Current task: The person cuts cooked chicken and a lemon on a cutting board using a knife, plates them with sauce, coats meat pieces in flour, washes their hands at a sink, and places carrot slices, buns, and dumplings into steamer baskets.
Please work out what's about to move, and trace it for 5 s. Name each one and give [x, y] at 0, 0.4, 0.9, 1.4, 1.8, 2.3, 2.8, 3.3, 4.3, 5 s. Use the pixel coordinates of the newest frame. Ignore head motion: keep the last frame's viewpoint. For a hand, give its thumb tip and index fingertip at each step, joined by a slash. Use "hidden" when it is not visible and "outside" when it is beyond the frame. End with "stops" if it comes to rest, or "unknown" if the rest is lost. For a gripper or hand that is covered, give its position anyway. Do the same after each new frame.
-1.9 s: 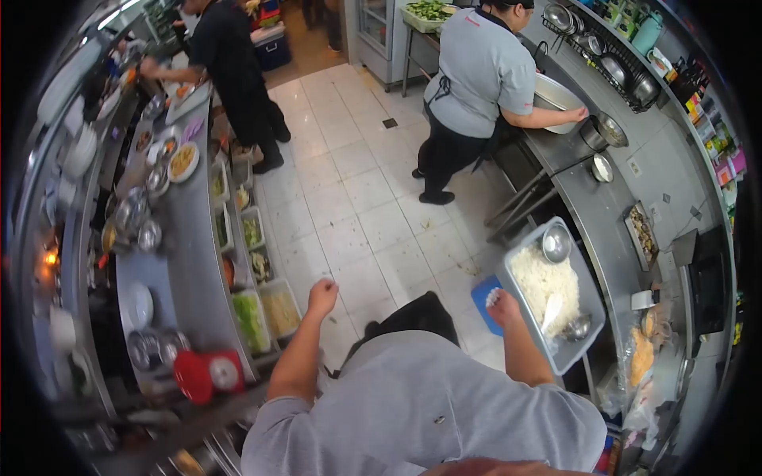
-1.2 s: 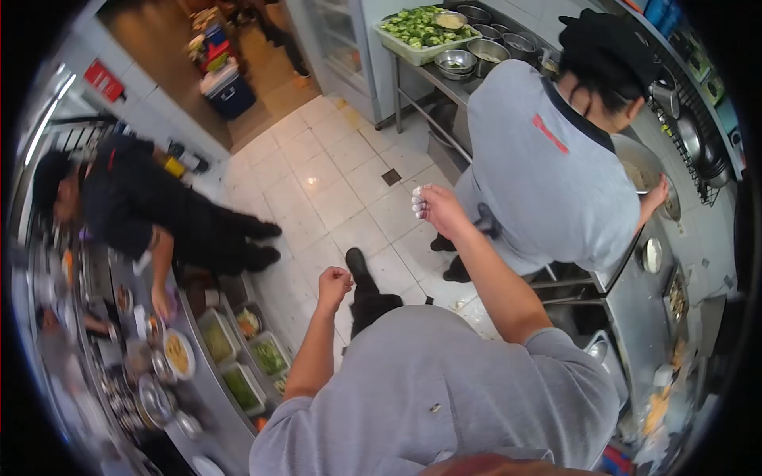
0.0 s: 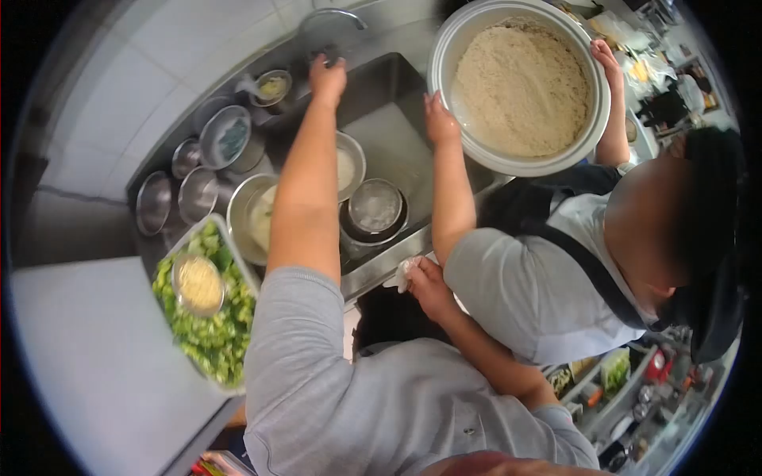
left hand: [342, 59]/[324, 57] [359, 49]/[360, 45] [327, 45]/[351, 46] [360, 60]/[363, 61] [358, 62]/[359, 55] [355, 65]/[359, 71] [372, 107]/[364, 107] [423, 241]/[409, 232] [590, 254]/[583, 253] [663, 259]/[657, 257]
right hand: [406, 264]/[401, 268] [377, 171]/[372, 171] [347, 71]/[351, 74] [351, 73]/[350, 80] [356, 66]/[351, 64] [351, 69]/[347, 72] [378, 278]/[381, 247] [556, 350]/[550, 347] [571, 388]/[571, 390] [561, 337]/[557, 338]

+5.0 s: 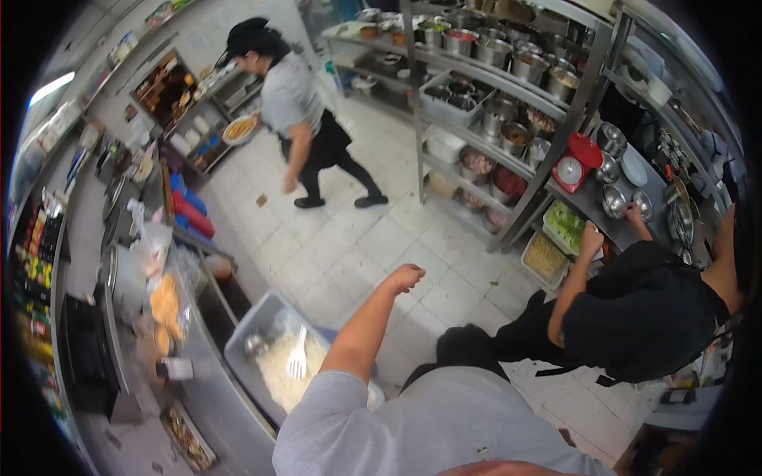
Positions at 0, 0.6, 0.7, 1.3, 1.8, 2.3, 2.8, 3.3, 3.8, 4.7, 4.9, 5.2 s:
perforated round steamer liner: hidden hidden hidden hidden [366, 22] [368, 24] [383, 25] stops
left hand: [424, 272]/[421, 273] [337, 272]/[334, 277] [327, 270]/[325, 275] [323, 98]/[322, 101] [328, 79]/[328, 83] [366, 29]/[366, 26] [375, 26]/[378, 23] outside [401, 7]/[405, 6] [392, 7]/[394, 7] [394, 3]/[397, 3] [390, 15]/[395, 15]
right hand: [544, 445]/[545, 441] [466, 225]/[467, 228] [436, 177]/[438, 179] [387, 56]/[394, 57] [402, 41]/[404, 40] [389, 34]/[395, 31] outside outside outside/[420, 1] outside outside [405, 15]/[407, 16]

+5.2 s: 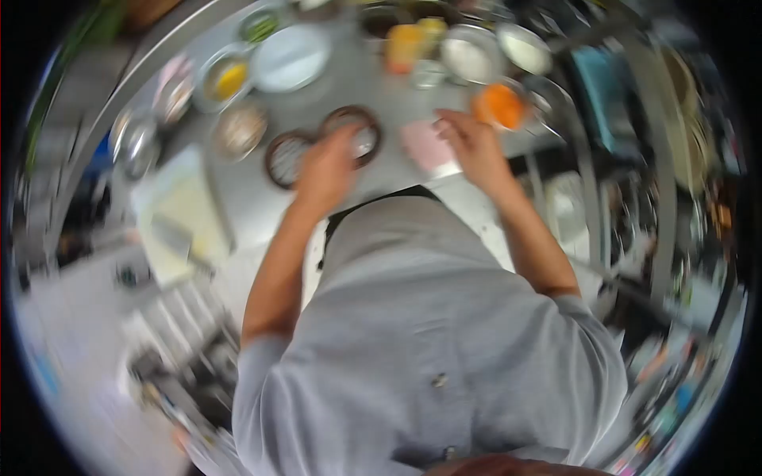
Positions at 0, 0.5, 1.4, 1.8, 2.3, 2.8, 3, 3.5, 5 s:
translucent perforated liner sheet: [480, 24] [352, 132] stops
carrot slice: hidden hidden [465, 102] [341, 140] stops
carrot slice: hidden hidden hidden hidden hidden [371, 132] [355, 141] [360, 150] [360, 150]
left hand: [353, 145]/[354, 124] [321, 181]/[300, 157] [369, 139]/[365, 128] [359, 160]/[349, 141] [358, 160]/[343, 139] [360, 160]/[347, 141] [357, 158]/[346, 143] [364, 164]/[352, 145] [350, 180]/[345, 163]
right hand: [449, 122]/[444, 113] [514, 113]/[513, 107] [471, 105]/[468, 97] [392, 118]/[393, 116] [504, 108]/[503, 104] [385, 120]/[385, 118] [360, 134]/[363, 133] [509, 109]/[509, 105] [479, 96]/[476, 94]

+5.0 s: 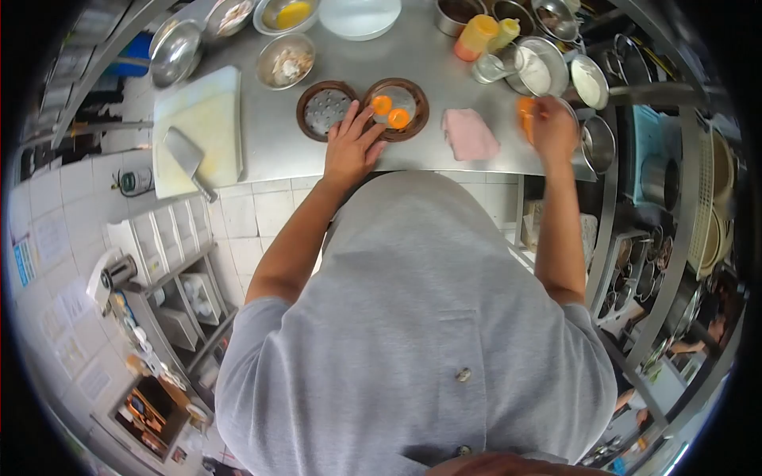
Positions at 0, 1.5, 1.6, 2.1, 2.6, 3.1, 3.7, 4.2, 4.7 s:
carrot slice: [526, 109] hidden hidden [392, 103] stops
clear lidded container of buns: hidden [251, 148] [252, 154] [226, 253] [176, 166] [191, 141] stops
clear plastic container lid: hidden hidden hidden hidden hidden [218, 182] [229, 161] [230, 161] [236, 160]
left hand: [383, 144]/[383, 125] [209, 178]/[206, 172] [207, 183]/[207, 180] [214, 292]/[213, 287] [144, 206]/[149, 196] [212, 191]/[204, 178] [230, 174]/[217, 165] stops
right hand: [534, 107]/[532, 104] [264, 135]/[279, 132] [265, 141]/[281, 133] [244, 243]/[253, 229] [184, 164]/[201, 143] [258, 185]/[265, 183] [248, 152]/[246, 145] [251, 155]/[244, 152] [254, 144]/[245, 142]

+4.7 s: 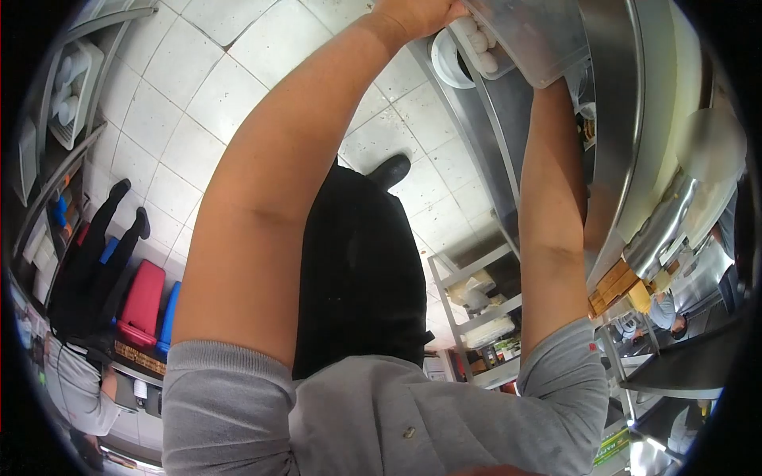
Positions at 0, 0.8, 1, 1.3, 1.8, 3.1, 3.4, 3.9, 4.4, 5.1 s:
clear plastic container lid: [533, 33] [516, 42] hidden hidden hidden hidden hidden hidden hidden hidden
white dumpling: hidden [511, 178] [523, 276] [595, 383] [626, 308] hidden hidden hidden [631, 324] [631, 324]
white dumpling: hidden [500, 188] [518, 300] [573, 393] [632, 338] [637, 364] [635, 364] [631, 326] [626, 328] [618, 331]
white dumpling: hidden [520, 203] [538, 331] [573, 405] [629, 337] hidden hidden [645, 320] [636, 355] [626, 325]
left hand: [470, 2]/outside [501, 75]/[492, 35] [494, 219]/[505, 233] [606, 372]/[589, 350] [639, 341]/[638, 325] [650, 356]/[639, 352] [651, 341]/[643, 336] [659, 323]/[650, 317] [657, 336]/[631, 333] [622, 323]/[630, 321]
right hand: [513, 24]/[515, 4] [486, 188]/[515, 161] [508, 287]/[548, 255] [589, 394]/[606, 374] [628, 314]/[631, 304] [631, 370]/[646, 359] [632, 365]/[640, 358] [624, 327]/[632, 326] [629, 369]/[642, 360] [609, 333]/[613, 334]

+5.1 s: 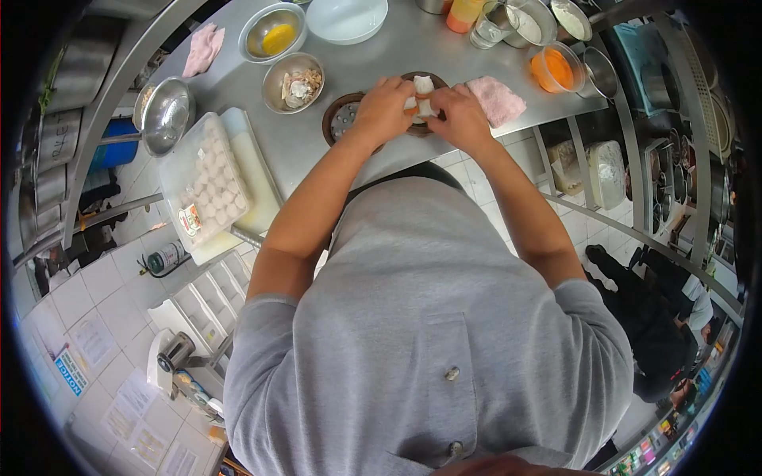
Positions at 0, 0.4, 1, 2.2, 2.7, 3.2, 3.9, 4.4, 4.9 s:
pink cloth: [498, 101] [498, 101] [498, 101] [485, 102] [355, 156] [422, 112] stops
bamboo steamer basket: [423, 104] [425, 103] [430, 67] outside stops
dark bamboo steamer basket: [349, 123] [349, 123] [349, 123] [349, 123] [299, 172] [337, 97] [356, 113] [351, 130] [361, 125]
perforated round steamer liner: hidden hidden hidden [350, 125] [299, 172] [337, 95] [332, 153] [356, 126] [356, 126]
carrot slice: [426, 113] [426, 113] [435, 81] hidden hidden hidden hidden hidden hidden
white dumpling: [423, 84] [423, 84] [437, 52] outside stops
white dumpling: [425, 107] [429, 105] [438, 71] outside stops
white dumpling: [410, 104] [408, 102] [417, 65] outside stops
left hand: [409, 110]/[412, 90] [408, 110]/[408, 90] [341, 54]/[328, 43] [337, 180]/[321, 161] [327, 200]/[304, 199] [345, 154]/[320, 140] [292, 181]/[314, 151] [317, 184]/[317, 163] [384, 150]/[367, 126]
right hand: [434, 118]/[440, 108] [445, 120]/[445, 102] [449, 99]/[456, 77] [479, 108]/[468, 86] [353, 176]/[333, 164] [352, 108]/[345, 62] [350, 100]/[357, 79] [362, 115]/[361, 95] unknown

